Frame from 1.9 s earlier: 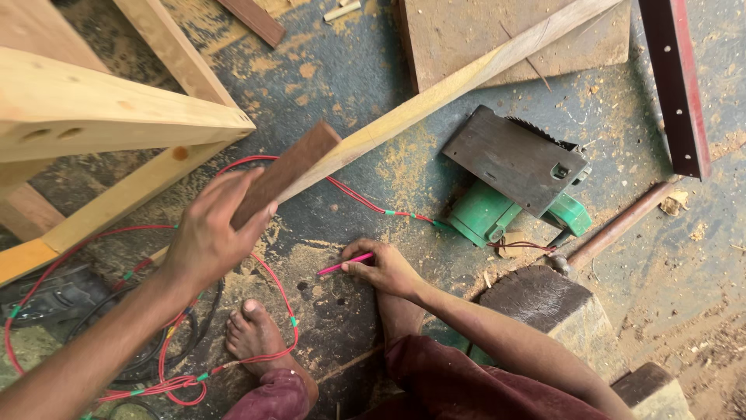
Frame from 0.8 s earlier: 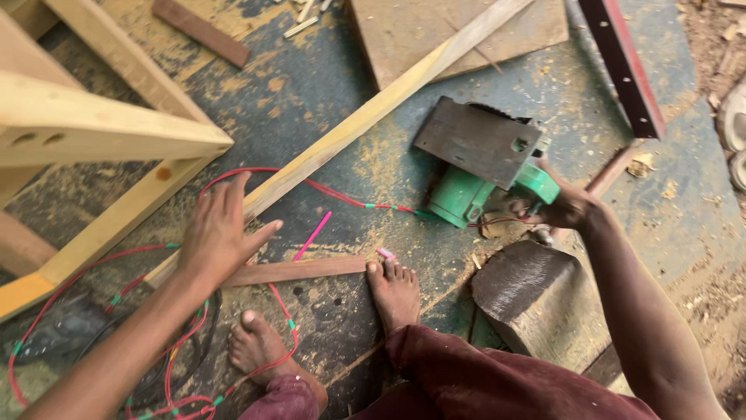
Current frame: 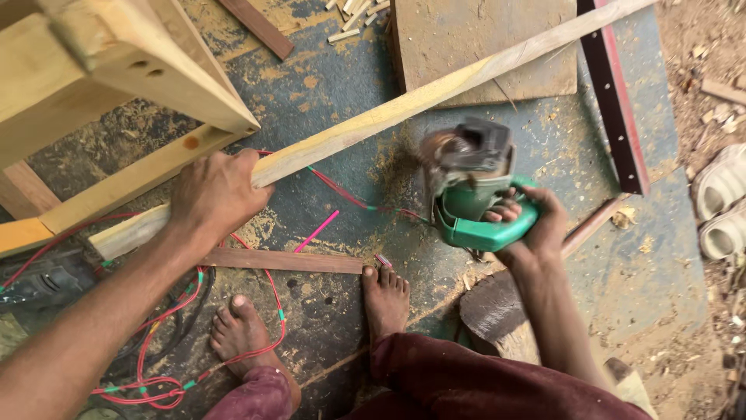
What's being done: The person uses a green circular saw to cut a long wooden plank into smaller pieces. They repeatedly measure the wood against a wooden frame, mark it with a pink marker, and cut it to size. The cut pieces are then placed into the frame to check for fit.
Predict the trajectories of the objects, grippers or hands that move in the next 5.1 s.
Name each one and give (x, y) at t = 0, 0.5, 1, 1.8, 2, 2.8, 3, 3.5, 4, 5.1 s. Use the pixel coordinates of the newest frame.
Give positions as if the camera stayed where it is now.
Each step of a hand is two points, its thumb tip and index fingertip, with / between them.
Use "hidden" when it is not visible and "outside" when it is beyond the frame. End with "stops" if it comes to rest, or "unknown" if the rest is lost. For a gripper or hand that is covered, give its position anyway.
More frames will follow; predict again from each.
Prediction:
green circular saw: (476, 187) (510, 192) (574, 138) (509, 171) (526, 174) (685, 169) (720, 168) (569, 180) (501, 157) (459, 155)
long pale wooden plank: (390, 113) (376, 122) (393, 118) (393, 118) (393, 118) (393, 118) (393, 118) (393, 118) (364, 125) (346, 140)
red power cord with green tape: (276, 297) (276, 297) (248, 244) (324, 324) (340, 331) (368, 256) (375, 262) (299, 296) stops
left hand: (271, 187)/(250, 172) (260, 189)/(247, 178) (388, 247)/(386, 189) (320, 378)/(336, 359) (355, 370)/(352, 356) (361, 266)/(385, 251) (366, 288)/(368, 283) (282, 191)/(258, 160) (277, 192)/(234, 181) (262, 199)/(235, 190)
right hand: (522, 190)/(516, 192) (554, 217)/(536, 189) (651, 201)/(636, 196) (548, 224)/(546, 213) (571, 233)/(563, 218) outside outside (644, 221)/(628, 200) (542, 196)/(523, 169) (489, 195)/(474, 168)

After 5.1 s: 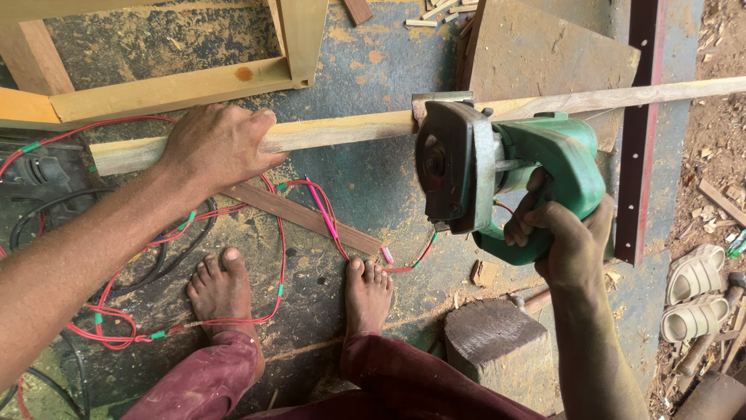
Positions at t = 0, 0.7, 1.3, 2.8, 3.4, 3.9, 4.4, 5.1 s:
green circular saw: (504, 173) (497, 163) (489, 159) (485, 142) (535, 137) (634, 201) (535, 209) (531, 208)
long pale wooden plank: (402, 124) (397, 123) (396, 124) (392, 125) (654, 113) stops
short pale wooden plank piece: hidden hidden hidden hidden (233, 145) (258, 157) (257, 166) (257, 220)
left hand: (284, 157)/(258, 138) (282, 156)/(255, 137) (279, 158)/(252, 132) (279, 159)/(258, 134) (249, 166)/(222, 142) (259, 185)/(249, 150) (256, 199)/(272, 171) (249, 247)/(262, 200)
right hand: (539, 215)/(529, 187) (533, 203)/(523, 177) (523, 209)/(514, 186) (512, 191)/(505, 181) (593, 200)/(586, 168) (668, 287)/(657, 291) (574, 257)/(568, 251) (561, 240)/(557, 239)

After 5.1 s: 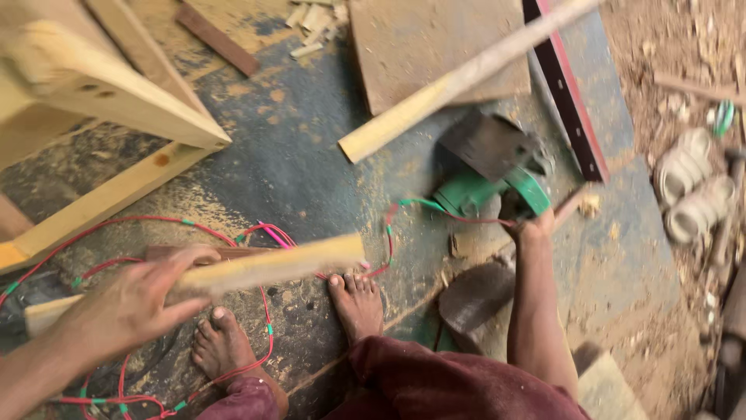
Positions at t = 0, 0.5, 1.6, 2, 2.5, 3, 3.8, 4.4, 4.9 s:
green circular saw: (492, 167) (520, 182) (489, 140) stops
short pale wooden plank piece: (204, 281) outside outside outside outside outside (327, 104) (426, 61) (414, 69)
left hand: (201, 308)/(205, 261) outside outside outside outside outside (111, 286)/(59, 247) (357, 124)/(330, 92) (362, 124)/(339, 96)
right hand: (532, 187)/(527, 188) (553, 199)/(532, 201) outside outside (14, 4)/outside outside/(23, 0) (490, 27)/(502, 10) (507, 32)/(517, 11) (471, 52)/(460, 18)

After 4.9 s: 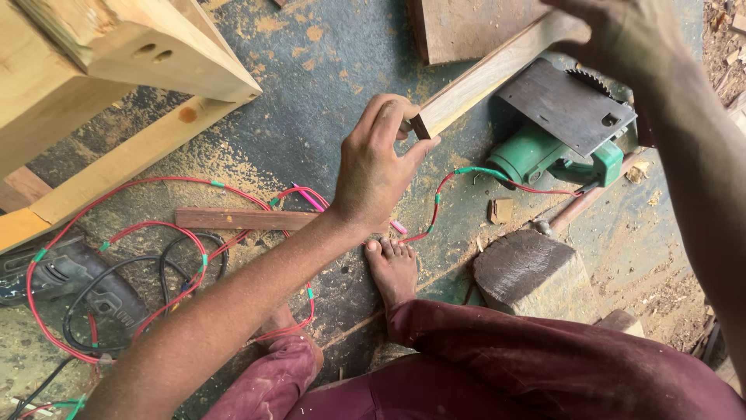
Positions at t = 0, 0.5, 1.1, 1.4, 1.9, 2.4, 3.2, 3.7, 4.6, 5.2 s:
long pale wooden plank: (559, 126) (559, 126) (559, 126) (559, 126) (494, 80) (466, 105) (451, 111) (416, 134) (447, 159) (470, 152)
short pale wooden plank piece: (495, 72) (426, 117) (356, 147) (362, 150) (371, 144) (329, 182) (278, 198) (307, 189) (349, 211) (336, 219)
left hand: (436, 143)/(417, 113) (358, 188)/(338, 167) (246, 210)/(241, 195) (254, 213)/(247, 197) (255, 212)/(249, 198) (329, 191)/(308, 184) (297, 211)/(257, 200) (275, 198)/(262, 204) (348, 229)/(327, 253) (339, 235)/(319, 258)
right hand: (556, 46)/(552, 3) (491, 91)/(469, 63) (423, 125)/(402, 96) (421, 135)/(400, 100) (426, 134)/(407, 103) (384, 167)/(360, 149) (369, 183)/(342, 155) (420, 143)/(405, 120) (318, 364)/(288, 358) (261, 330)/(243, 320)

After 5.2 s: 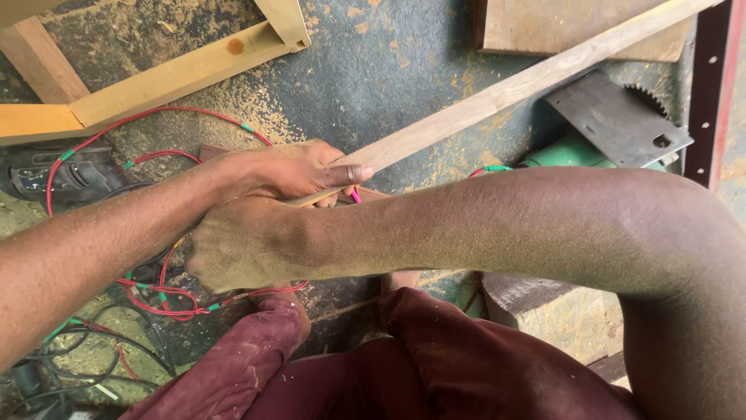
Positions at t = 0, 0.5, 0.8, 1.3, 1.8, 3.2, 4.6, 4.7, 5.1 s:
long pale wooden plank: (519, 89) (495, 79) (472, 77) (470, 65) (467, 75) (448, 74) (454, 77) (434, 72) (453, 61)
short pale wooden plank piece: (367, 161) (348, 147) (315, 145) (302, 143) (307, 146) (304, 137) (305, 79) stops
pink marker: (356, 196) (356, 196) (345, 168) (354, 177) (440, 101) (426, 160) (397, 180) stops
left hand: (367, 173)/(344, 200) (350, 166)/(311, 185) (320, 163)/(308, 180) (302, 157)/(283, 177) (300, 163)/(284, 163) (300, 154)/(277, 171) (303, 167)/(280, 139) (283, 162)/(264, 134) (260, 160)/(242, 135)
right hand: (277, 253)/(262, 238) (303, 283)/(289, 271) (348, 181)/(353, 165) (386, 197)/(377, 177) (455, 122)/(461, 107) (443, 167)/(439, 155) (462, 113)/(444, 129) (533, 162)/(517, 174) (682, 178)/(679, 184)

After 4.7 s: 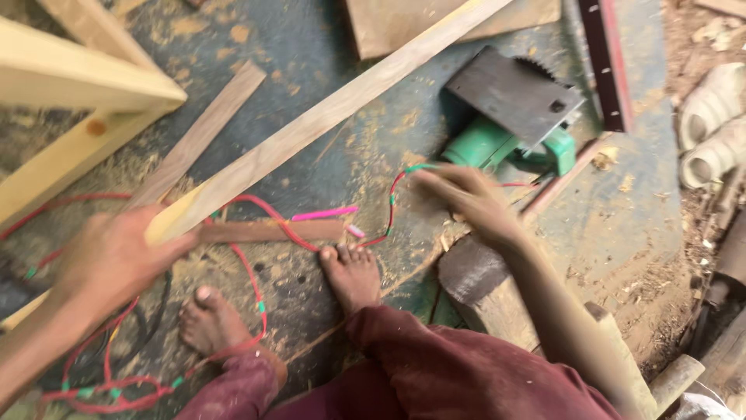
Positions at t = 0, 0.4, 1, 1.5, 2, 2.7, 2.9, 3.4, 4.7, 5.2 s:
green circular saw: (511, 113) (515, 117) (518, 138) (444, 170) (404, 152) (386, 145) (379, 145) (374, 138) (366, 127) (365, 120)
long pale wooden plank: (326, 114) (344, 98) (347, 88) (291, 121) (277, 129) stops
left hand: (196, 241)/(170, 214) (173, 243)/(147, 220) (183, 227)/(155, 210) (175, 219)/(153, 207) (173, 215)/(153, 201) (172, 214)/(151, 199) (173, 215)/(151, 201) (169, 211)/(150, 199) stops
right hand: (443, 178)/(434, 189) (582, 151)/(581, 158) (568, 147)/(565, 143) (477, 234)/(454, 185) (421, 218)/(400, 179) (411, 217)/(394, 186) (399, 217)/(378, 176) (394, 209)/(375, 166) (398, 198)/(385, 171) (393, 192)/(377, 162)

